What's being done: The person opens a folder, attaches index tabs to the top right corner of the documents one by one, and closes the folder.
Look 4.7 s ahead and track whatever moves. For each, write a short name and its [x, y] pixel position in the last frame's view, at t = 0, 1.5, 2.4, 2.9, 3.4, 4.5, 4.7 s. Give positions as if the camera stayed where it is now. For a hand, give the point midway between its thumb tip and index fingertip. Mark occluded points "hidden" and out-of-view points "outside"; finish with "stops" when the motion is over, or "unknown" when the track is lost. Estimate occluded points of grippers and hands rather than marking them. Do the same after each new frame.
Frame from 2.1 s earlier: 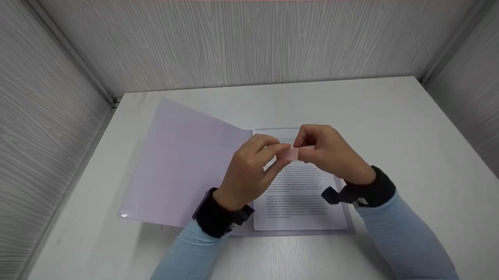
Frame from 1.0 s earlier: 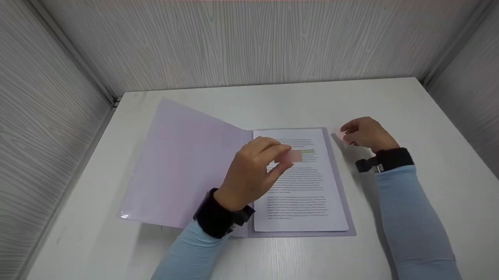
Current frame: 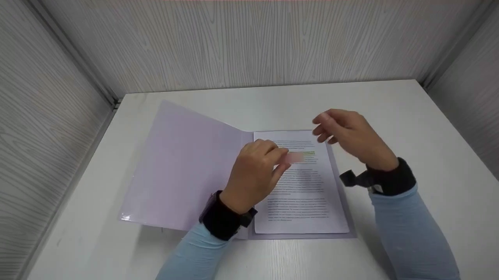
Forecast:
pink index tab: [292, 158] [311, 136] stops
left hand: [284, 154] [309, 194] [307, 212] stops
right hand: [313, 120] [303, 130] [306, 134] stops

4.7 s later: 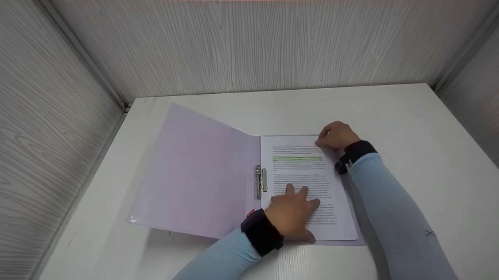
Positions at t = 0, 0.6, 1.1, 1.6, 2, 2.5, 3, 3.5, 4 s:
right hand: [315, 139] [315, 138] [315, 140] [315, 138] [317, 138] [317, 139] [326, 135] [318, 165] unknown

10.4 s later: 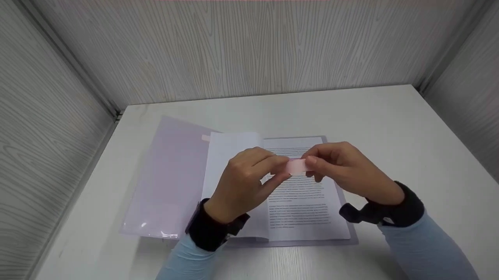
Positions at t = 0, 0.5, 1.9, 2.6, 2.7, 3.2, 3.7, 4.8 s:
pad of pink index tabs: [295, 166] [296, 166] [307, 169] [309, 166] [309, 166] [316, 147] [340, 136] [346, 145]
pink index tab: hidden hidden [300, 176] [291, 174] [292, 174] [288, 168] stops
right hand: [300, 161] [297, 159] [296, 170] [296, 167] [296, 167] [310, 146] [340, 131] [344, 138]

